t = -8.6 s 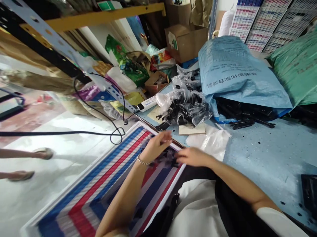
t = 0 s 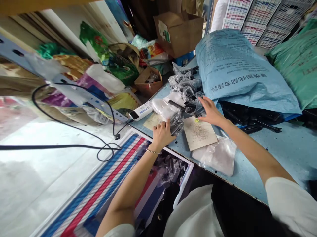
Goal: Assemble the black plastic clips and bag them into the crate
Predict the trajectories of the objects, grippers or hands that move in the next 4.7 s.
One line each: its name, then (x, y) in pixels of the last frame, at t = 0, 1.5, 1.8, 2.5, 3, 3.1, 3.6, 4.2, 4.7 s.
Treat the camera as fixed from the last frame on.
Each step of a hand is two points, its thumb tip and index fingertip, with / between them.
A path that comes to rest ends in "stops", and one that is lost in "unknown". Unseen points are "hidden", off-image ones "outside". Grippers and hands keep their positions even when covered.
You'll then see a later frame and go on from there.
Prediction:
bunch of bagged black clips: (173, 125) (167, 173) (173, 171) (172, 172) hidden hidden hidden hidden hidden
bagged black clip: hidden hidden hidden (181, 69) (181, 69) (181, 69) (183, 69) (181, 55) (179, 95)
right hand: (199, 118)/(197, 98) (170, 190)/(162, 186) (169, 200)/(168, 196) (202, 118)/(195, 114) (198, 103)/(191, 97) (196, 100)/(191, 96) (192, 110)/(189, 99) (194, 107)/(190, 97) (189, 95)/(188, 98)

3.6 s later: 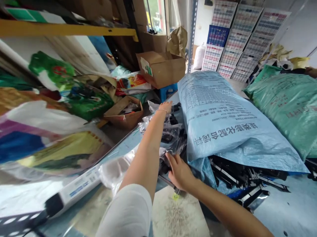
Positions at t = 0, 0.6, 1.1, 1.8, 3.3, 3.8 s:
bagged black clip: (161, 107) (154, 101) (136, 183) hidden hidden hidden
bunch of bagged black clips: (171, 138) (171, 138) (171, 138) (167, 139) (169, 167) outside
left hand: (169, 112)/(171, 104) (158, 107)/(154, 101) (152, 196)/(149, 166) (156, 147)/(160, 134) (169, 154)/(169, 146) outside
right hand: (171, 171)/(166, 154) (173, 169)/(167, 153) (154, 187)/(154, 188) (177, 138)/(179, 132) (174, 157)/(176, 159) outside

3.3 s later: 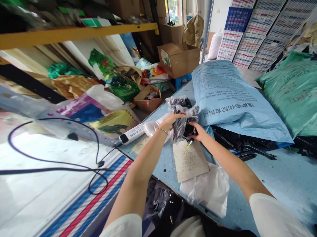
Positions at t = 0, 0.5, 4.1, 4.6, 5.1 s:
bunch of bagged black clips: (184, 126) (157, 149) hidden hidden hidden
black clips with clear bag: (179, 103) (179, 103) (183, 107) (187, 107) (183, 103)
left hand: (185, 116)/(185, 114) (157, 148)/(156, 140) (181, 113)/(182, 106) (186, 112)/(184, 106) (183, 107)/(182, 102)
right hand: (188, 122)/(188, 124) (163, 154)/(164, 150) unknown

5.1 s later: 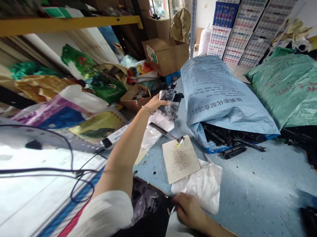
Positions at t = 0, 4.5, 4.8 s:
black clips with clear bag: (170, 101) outside outside
right hand: (178, 212)/(171, 205) outside outside

